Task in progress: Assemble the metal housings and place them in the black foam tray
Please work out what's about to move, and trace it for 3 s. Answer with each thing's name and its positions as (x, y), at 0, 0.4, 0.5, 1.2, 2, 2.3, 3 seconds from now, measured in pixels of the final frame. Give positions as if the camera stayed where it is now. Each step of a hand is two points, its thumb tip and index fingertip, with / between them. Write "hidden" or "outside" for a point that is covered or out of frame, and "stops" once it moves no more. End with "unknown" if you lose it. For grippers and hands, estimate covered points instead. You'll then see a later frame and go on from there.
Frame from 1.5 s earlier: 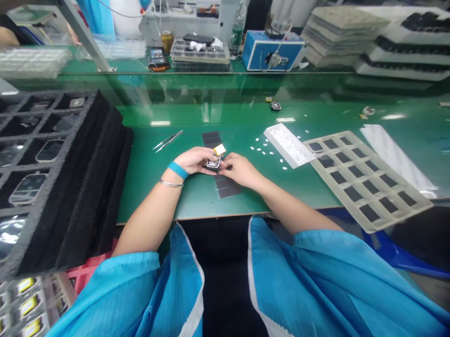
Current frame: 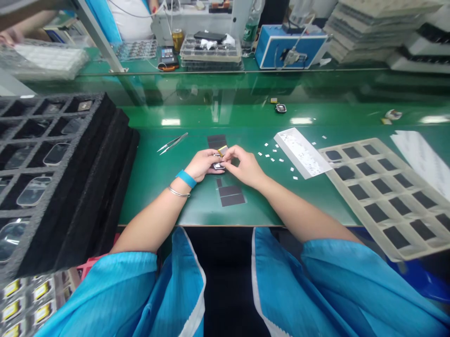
left hand: (224, 160)/(223, 158) (224, 159)/(224, 156) (225, 160)/(228, 155) (227, 160)/(229, 153) (229, 160)/(227, 149) (232, 164)/(229, 155) (233, 168)/(230, 156)
right hand: (222, 164)/(225, 161) (224, 155)/(226, 149) (228, 150)/(228, 151) (225, 153)/(222, 154) (217, 165)/(216, 144) (220, 178)/(211, 150) (216, 169)/(211, 148)

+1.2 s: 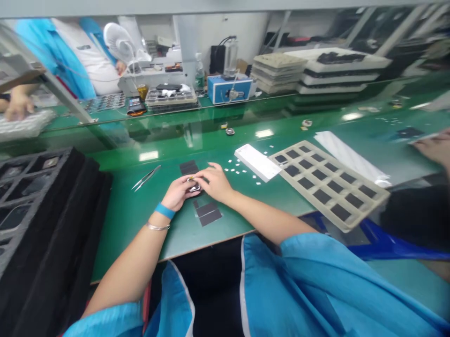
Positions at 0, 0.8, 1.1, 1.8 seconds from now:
right hand: (192, 178)/(191, 180) (190, 190)/(185, 172) (193, 202)/(181, 178) (189, 194)/(180, 176)

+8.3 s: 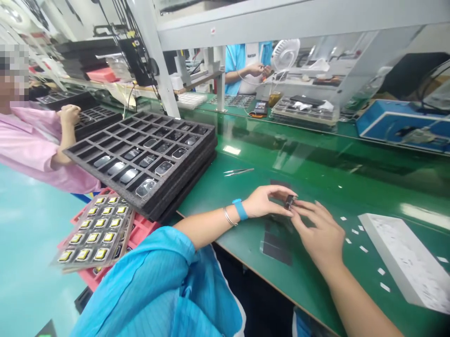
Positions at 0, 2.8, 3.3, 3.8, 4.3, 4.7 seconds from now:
dark metal watch housing with yellow battery: (290, 201) (285, 194) (286, 198) (285, 197) (286, 201) (284, 209)
left hand: (297, 219)/(296, 197) (286, 203)/(289, 185) (287, 207)/(289, 191) (288, 202)/(289, 188) (285, 204)/(290, 192) (289, 209)/(293, 204)
right hand: (291, 210)/(289, 209) (317, 191)/(320, 189) (292, 202)/(295, 204) (290, 203)/(293, 201) (304, 211)/(297, 203) (291, 203)/(287, 199)

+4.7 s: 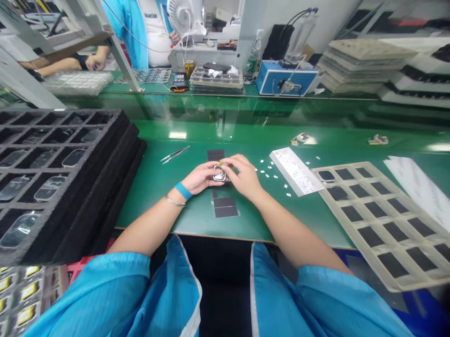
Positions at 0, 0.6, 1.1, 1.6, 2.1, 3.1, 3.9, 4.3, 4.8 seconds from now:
dark metal watch housing with yellow battery: (219, 174) (208, 172) (210, 174) (210, 175) (210, 175) (211, 175) (215, 177) stops
left hand: (223, 172)/(225, 166) (212, 170)/(214, 166) (213, 172)/(215, 168) (213, 171)/(214, 168) (214, 172)/(214, 168) (215, 172)/(215, 168) (220, 172)/(220, 169) stops
right hand: (222, 166)/(219, 164) (215, 190)/(215, 193) (216, 185)/(218, 184) (217, 187)/(218, 190) (216, 189)/(218, 193) (221, 179)/(224, 181) (219, 177)/(223, 171) (219, 178)/(222, 173) (219, 173)/(222, 162)

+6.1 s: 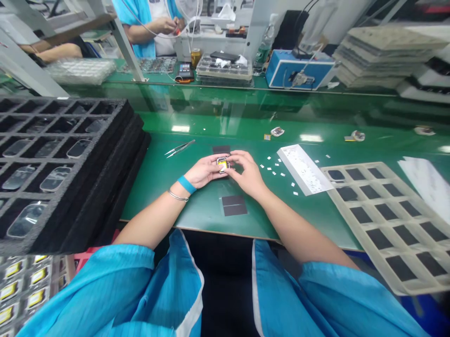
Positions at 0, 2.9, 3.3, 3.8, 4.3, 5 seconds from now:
silver metal watch housing with yellow battery: (277, 131) (226, 161) (222, 162) (222, 163) (221, 162) (217, 157)
left hand: (227, 167)/(230, 156) (226, 167)/(231, 154) (227, 175)/(228, 156) (227, 179)/(227, 158) (228, 174)/(226, 156) (218, 157)/(219, 146)

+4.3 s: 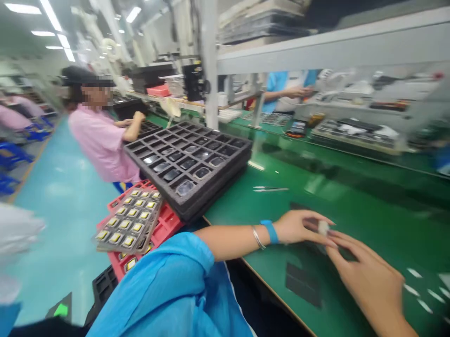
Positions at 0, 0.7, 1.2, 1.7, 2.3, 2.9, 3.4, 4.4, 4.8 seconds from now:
silver metal watch housing with yellow battery: (324, 228) (325, 222) (333, 233) (334, 232) (322, 218) (324, 219) (337, 252) (320, 249) (319, 245)
clear film with black pad strips: (303, 284) (303, 284) (303, 284) (303, 284) (303, 284) (317, 269) (311, 267) stops
left hand: (338, 250)/(335, 226) (330, 223)/(331, 211) (340, 242)/(331, 218) (343, 244)/(330, 218) (334, 226)/(322, 207) (331, 224)/(322, 208) (342, 252)/(343, 243) (331, 248)/(331, 243) (330, 246)/(331, 241)
right hand: (333, 241)/(327, 242) outside (347, 242)/(342, 242) (347, 241)/(342, 242) (319, 248)/(322, 249) (324, 248)/(324, 225) (353, 248)/(344, 242) (328, 264)/(323, 264) (330, 265)/(327, 268)

